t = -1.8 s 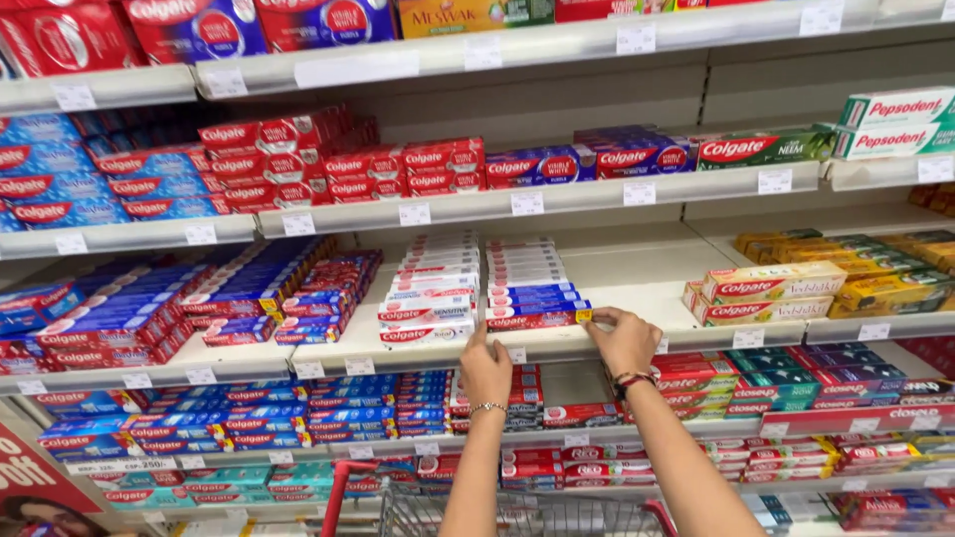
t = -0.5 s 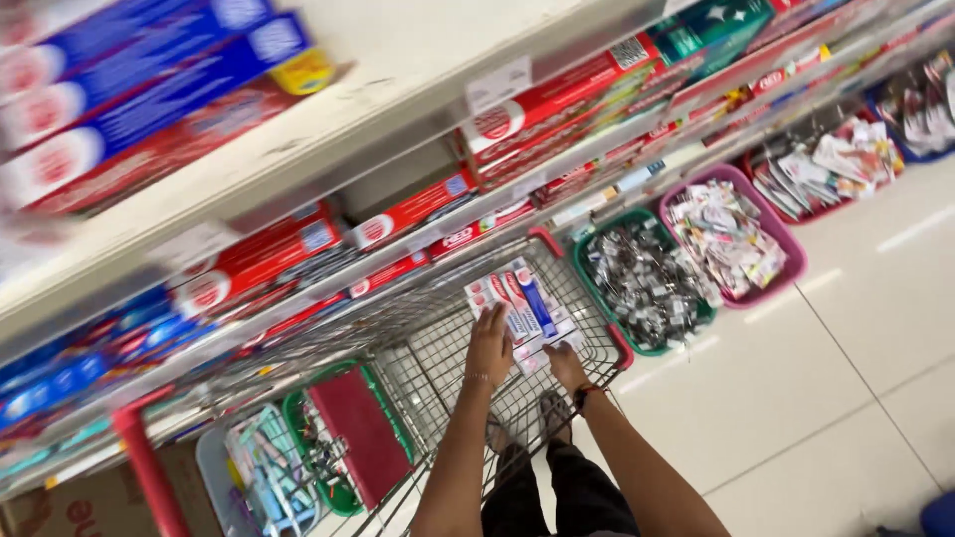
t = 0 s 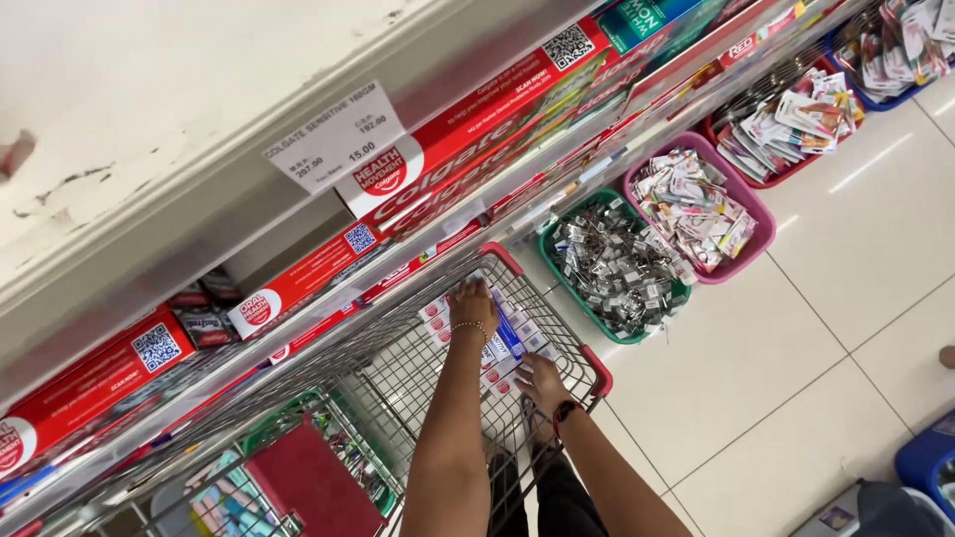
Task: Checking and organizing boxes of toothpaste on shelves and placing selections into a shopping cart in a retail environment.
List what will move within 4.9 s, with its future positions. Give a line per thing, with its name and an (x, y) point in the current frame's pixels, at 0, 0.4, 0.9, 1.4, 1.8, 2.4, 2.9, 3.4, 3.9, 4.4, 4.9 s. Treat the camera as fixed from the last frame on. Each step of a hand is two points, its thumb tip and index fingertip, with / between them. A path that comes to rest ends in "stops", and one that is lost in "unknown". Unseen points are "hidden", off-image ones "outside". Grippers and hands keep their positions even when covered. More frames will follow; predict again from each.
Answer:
blue and red Colgate toothpaste box: (504, 328) (506, 340) (460, 379) outside outside outside outside outside stops
white Colgate Sensitive toothpaste box: (500, 321) (500, 321) (500, 321) (500, 321) (500, 321) (500, 321) (500, 321) (500, 321) (500, 321) (500, 321) (492, 345)
left hand: (494, 302)/(480, 277) (486, 320)/(472, 307) (412, 420)/(386, 404) outside outside outside outside unknown
right hand: (528, 355)/(522, 354) (535, 349)/(529, 348) (517, 355)/(518, 327) (396, 456)/(400, 405) outside outside outside unknown

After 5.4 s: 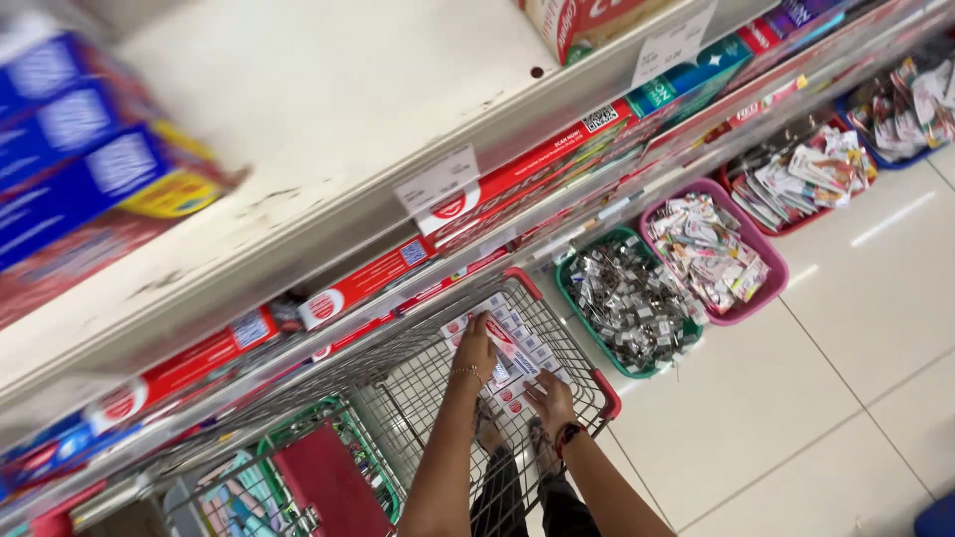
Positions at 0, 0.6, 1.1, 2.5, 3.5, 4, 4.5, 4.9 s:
white Colgate Sensitive toothpaste box: (510, 351) (470, 363) (353, 370) (56, 18) outside stops
left hand: (490, 343)/(484, 310) (438, 390)/(420, 389) (300, 453)/(276, 446) (56, 93)/outside (265, 381)/(170, 335) (465, 406)/(445, 367) (483, 349)/(470, 323) (485, 329)/(468, 310)
right hand: (548, 375)/(540, 369) (514, 369)/(511, 343) (425, 379)/(427, 351) outside (291, 359)/(222, 288) (496, 388)/(482, 350) (540, 378)/(533, 371) (525, 372)/(518, 374)

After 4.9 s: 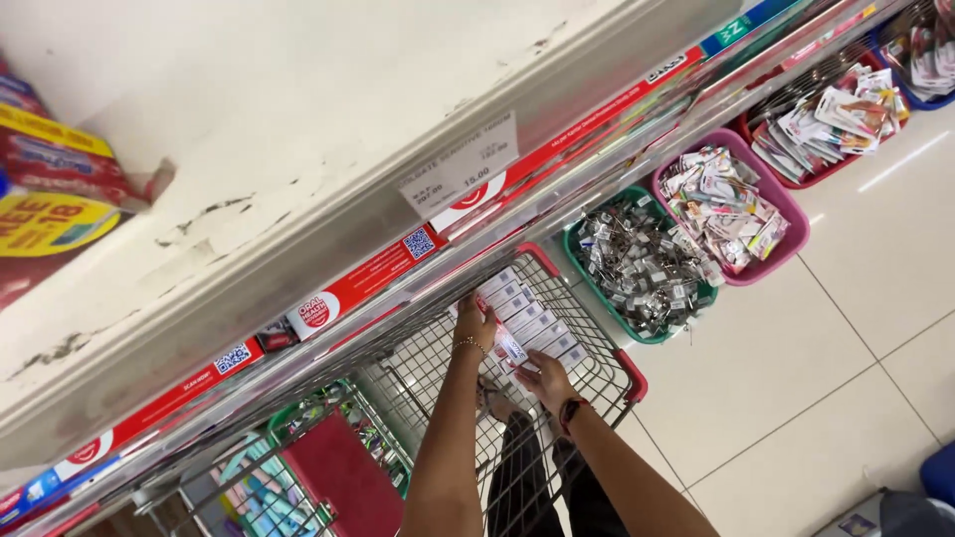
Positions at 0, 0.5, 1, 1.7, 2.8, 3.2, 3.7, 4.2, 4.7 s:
white Colgate Sensitive toothpaste box: (500, 334) (499, 340) (459, 354) (242, 380) outside outside stops
left hand: (491, 306)/(475, 286) (471, 355)/(454, 340) (416, 397)/(392, 385) outside (2, 140)/outside (26, 335)/outside (416, 376)/(374, 341) (497, 393)/(480, 364) (546, 389)/(525, 370)
right hand: (532, 349)/(525, 350) (542, 348)/(540, 324) (520, 357)/(514, 328) (379, 424)/(351, 372) (153, 26)/outside (135, 273)/(16, 147) (454, 371)/(437, 324) (562, 349)/(570, 324) (583, 355)/(592, 328)

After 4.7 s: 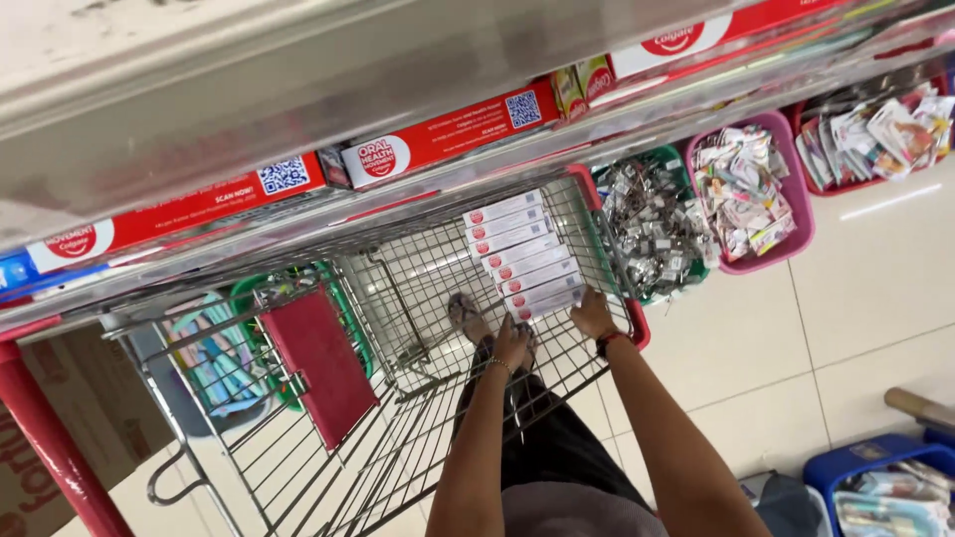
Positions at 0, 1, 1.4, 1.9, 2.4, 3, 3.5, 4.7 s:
white Colgate Sensitive toothpaste box: (548, 304) (535, 288) (519, 272) (586, 137) outside outside outside outside
left hand: (529, 331)/(512, 310) (502, 306)/(487, 290) (470, 299)/(444, 281) (403, 183)/(329, 110) outside outside outside (549, 107)/outside
right hand: (575, 306)/(590, 283) (579, 299)/(589, 282) (584, 267)/(595, 228) (758, 119)/outside outside outside outside (633, 56)/outside

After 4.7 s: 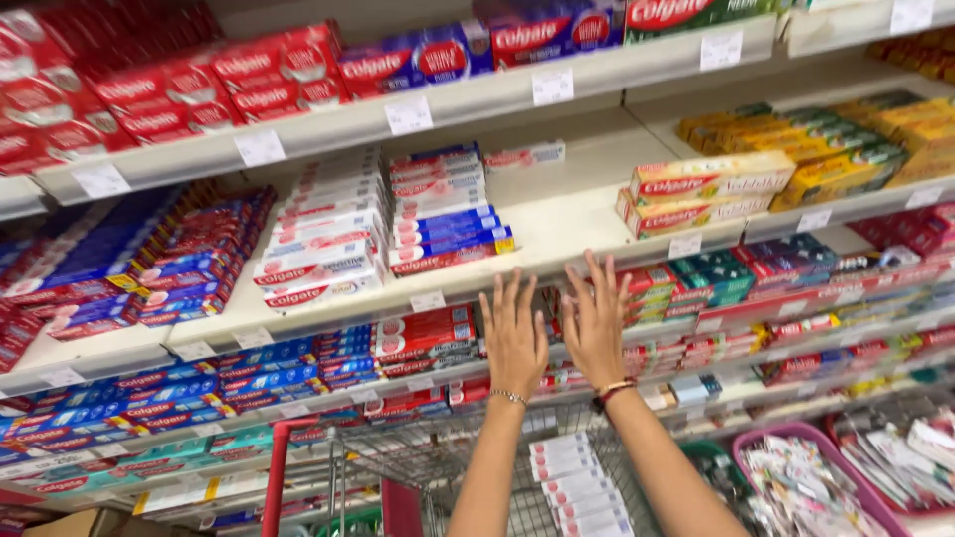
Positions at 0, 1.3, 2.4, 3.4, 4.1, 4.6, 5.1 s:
white Colgate Sensitive toothpaste box: hidden outside (503, 378) (427, 194) (426, 196) (421, 189) (421, 189)
left hand: (539, 313)/(531, 276) outside/(530, 526) (458, 401)/(440, 383) (389, 212)/(369, 196) (406, 219)/(382, 198) (476, 322)/(465, 286) (511, 456)/(506, 423)
right hand: (564, 298)/(566, 266) outside/(596, 507) (535, 397)/(553, 373) (482, 182)/(484, 173) (487, 200)/(480, 183) (502, 313)/(499, 276) (552, 446)/(550, 414)

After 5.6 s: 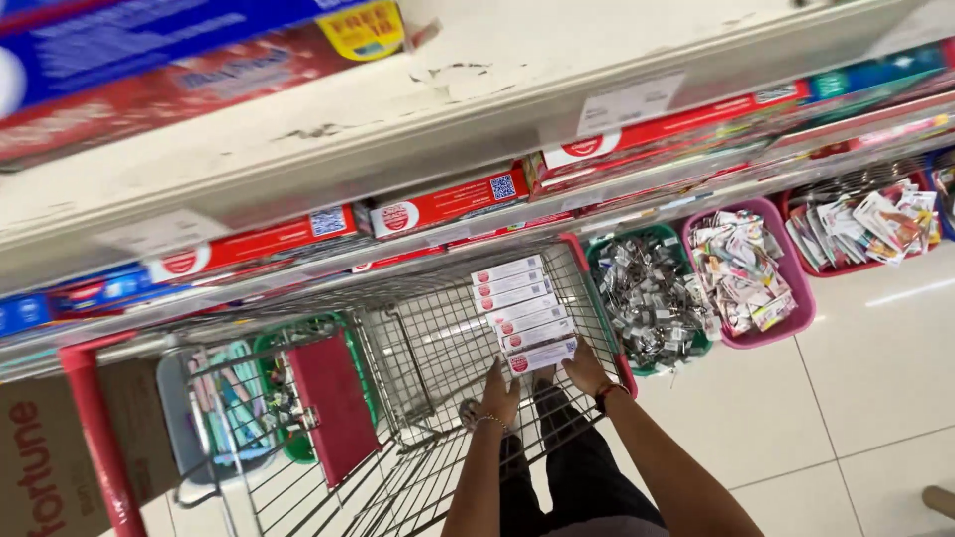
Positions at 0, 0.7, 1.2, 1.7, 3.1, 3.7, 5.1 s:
white Colgate Sensitive toothpaste box: (543, 357) (540, 357) (525, 329) (526, 311) outside outside hidden
left hand: (518, 377)/(495, 354) (522, 364)/(496, 342) (497, 346)/(485, 339) (487, 332)/(480, 324) outside (240, 18)/outside (509, 392)/(485, 370)
right hand: (562, 359)/(573, 330) (550, 351)/(576, 325) (557, 319)/(566, 316) (568, 305)/(571, 289) outside outside (558, 363)/(579, 342)

